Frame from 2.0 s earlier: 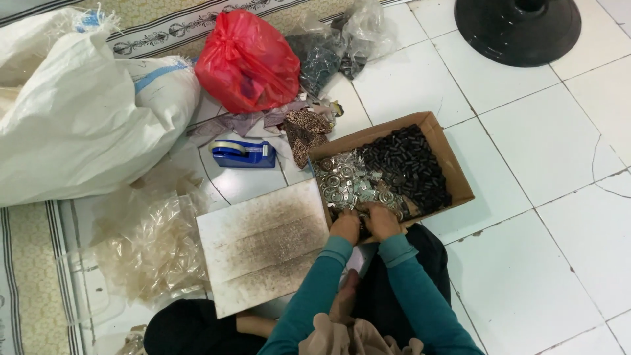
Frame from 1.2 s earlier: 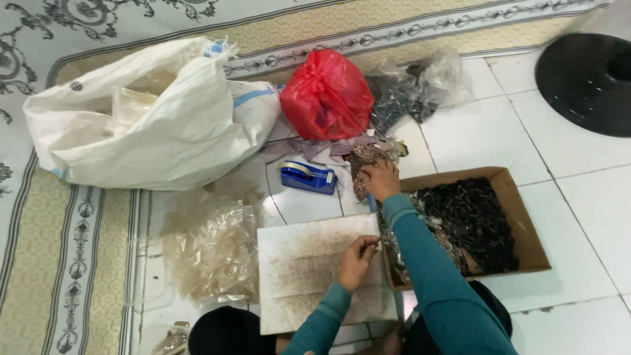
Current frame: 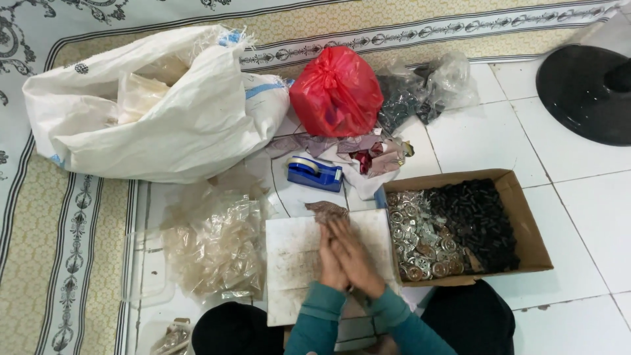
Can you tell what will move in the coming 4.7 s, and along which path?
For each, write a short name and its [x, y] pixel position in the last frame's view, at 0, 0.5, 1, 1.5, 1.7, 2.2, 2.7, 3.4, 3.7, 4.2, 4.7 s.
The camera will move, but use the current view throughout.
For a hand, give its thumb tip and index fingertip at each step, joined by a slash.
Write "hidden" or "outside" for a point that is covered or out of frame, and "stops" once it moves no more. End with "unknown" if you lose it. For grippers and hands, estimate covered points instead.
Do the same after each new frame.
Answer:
brown leopard-print cloth: [327, 212] [354, 210] [391, 139] [386, 133] stops
round metal buckle: hidden hidden hidden hidden hidden hidden [360, 235] [345, 221] [332, 223] stops
left hand: [325, 231]/[343, 222] [348, 219]/[348, 205] [385, 127]/[362, 96] [393, 234]/[394, 230] [395, 250]/[394, 244] [392, 247]/[404, 246] [357, 238]/[360, 225] [358, 225]/[362, 217] [393, 247]/[400, 242] [387, 251]/[390, 245] [387, 248]/[385, 237]
right hand: [334, 243]/[330, 221] [362, 229]/[355, 237] [422, 247]/[417, 239] [393, 202]/[390, 194] [385, 200]/[384, 193] [391, 215]/[396, 217] [369, 231]/[366, 230] [393, 222]/[395, 214] [400, 239]/[397, 236] [398, 240]/[397, 235] [402, 248]/[403, 243]

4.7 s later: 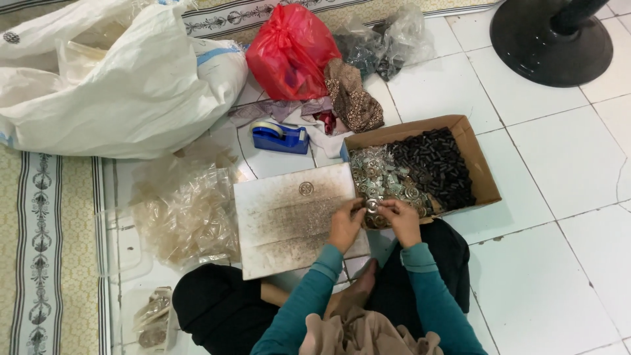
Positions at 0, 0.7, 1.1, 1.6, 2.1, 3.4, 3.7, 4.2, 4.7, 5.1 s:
round metal buckle: [372, 204] [308, 203] stops
round metal buckle: hidden hidden hidden hidden [329, 212] [313, 214] stops
round metal buckle: hidden hidden hidden hidden hidden hidden hidden [341, 223] [310, 229] [313, 225]
left hand: [364, 208]/[361, 199] [304, 207]/[302, 205] [357, 199]/[360, 194] [380, 209]/[380, 196] [325, 216]/[322, 208] [376, 209]/[378, 201] [375, 205]/[376, 197] [340, 227]/[338, 222] [307, 230]/[304, 221] [368, 203]/[369, 193]
right hand: [378, 208]/[380, 205] [314, 201]/[315, 198] [371, 187]/[371, 182] [389, 204]/[383, 194] [333, 215]/[338, 208] [382, 203]/[379, 191] [384, 205]/[383, 200] [344, 229]/[345, 222] [311, 229]/[311, 223] [374, 197]/[372, 190]

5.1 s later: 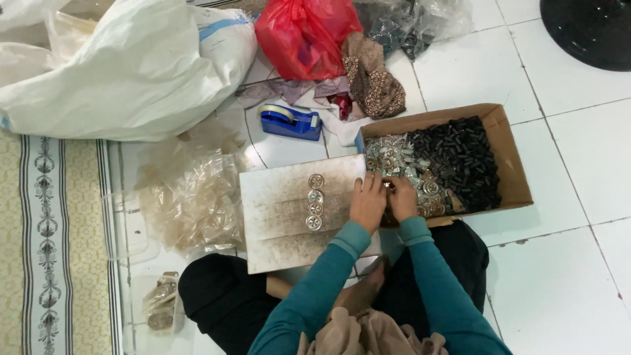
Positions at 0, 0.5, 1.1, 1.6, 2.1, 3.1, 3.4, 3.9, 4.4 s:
round metal buckle: hidden hidden hidden hidden hidden [406, 201] [358, 190] [336, 184] [336, 182]
left hand: [380, 196]/[382, 185] [382, 197]/[380, 188] [311, 221]/[318, 206] [313, 228]/[313, 211] [369, 212]/[382, 200] [401, 205]/[400, 199] [355, 190]/[353, 185] [323, 187]/[328, 178] [315, 192]/[321, 181]
right hand: [387, 188]/[385, 180] [391, 198]/[387, 191] [331, 228]/[334, 220] [322, 230]/[325, 223] [397, 201]/[400, 196] [410, 204]/[412, 200] [361, 189]/[363, 185] [341, 182]/[343, 178] [332, 190]/[338, 172]

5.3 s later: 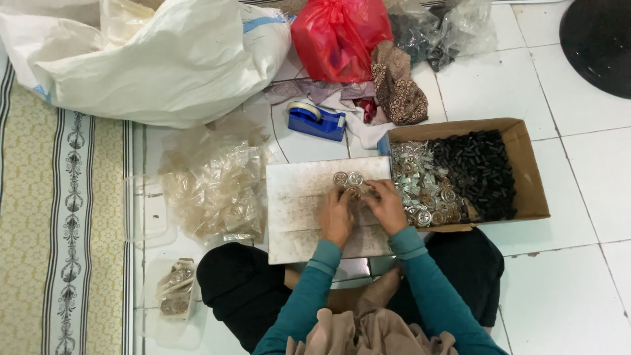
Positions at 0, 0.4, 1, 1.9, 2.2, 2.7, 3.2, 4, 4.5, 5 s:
round metal buckle: hidden hidden hidden hidden hidden hidden [413, 202] [358, 219] [352, 215] [352, 215]
left hand: [347, 204]/[352, 192] [403, 205]/[403, 207] [405, 207]/[403, 210] [340, 224]/[345, 216] [350, 219]/[355, 209] [393, 217]/[396, 210] [399, 201]/[401, 189] [353, 219]/[349, 215] [350, 215]/[347, 210] [401, 211]/[401, 212]
right hand: [362, 197]/[365, 182] [411, 206]/[413, 199] [420, 207]/[417, 206] [354, 199]/[355, 195] [379, 197]/[380, 191] [404, 209]/[396, 204] [417, 205]/[419, 199] [361, 218]/[361, 212] [366, 208]/[369, 204] [411, 208]/[409, 204]

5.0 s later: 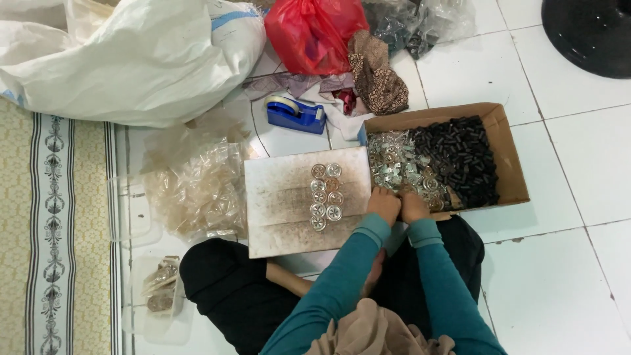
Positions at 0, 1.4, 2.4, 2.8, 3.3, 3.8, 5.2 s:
small clear plastic bag: hidden hidden hidden hidden [218, 206] [232, 219] [286, 240]
left hand: [390, 205]/[389, 206] [321, 238]/[325, 228] [213, 225]/[212, 216] [211, 230]/[213, 220] [205, 231]/[207, 219] [232, 240]/[234, 224] [286, 235]/[272, 210]
right hand: [400, 202]/[397, 197] [341, 225]/[342, 219] [244, 208]/[239, 204] [230, 175]/[215, 166] [230, 180]/[228, 178] [250, 255]/[246, 250] [295, 253]/[292, 228]

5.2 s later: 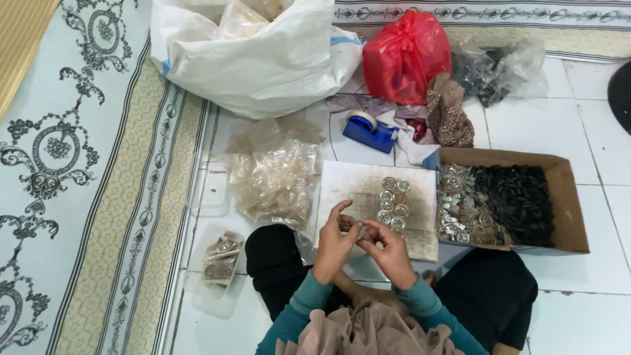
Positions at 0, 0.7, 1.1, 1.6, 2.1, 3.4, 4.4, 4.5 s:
round metal buckle: [389, 183] [389, 183] [389, 183] [388, 185] [388, 184] [369, 200] hidden hidden
small clear plastic bag: [355, 231] [366, 223] [362, 218] [364, 212] [363, 212] [362, 213] [367, 210] [368, 210]
left hand: [358, 225]/[348, 202] [362, 223]/[356, 202] [351, 220]/[354, 198] [354, 208]/[356, 188] [353, 206]/[355, 188] [350, 200]/[367, 205] [352, 201]/[365, 184] [356, 205]/[371, 186]
right hand: [359, 245]/[361, 222] [375, 237]/[381, 216] [396, 205]/[400, 191] [385, 188]/[392, 184] [384, 187]/[395, 180] [373, 199]/[375, 182] [402, 190]/[410, 185] [404, 188]/[408, 185]

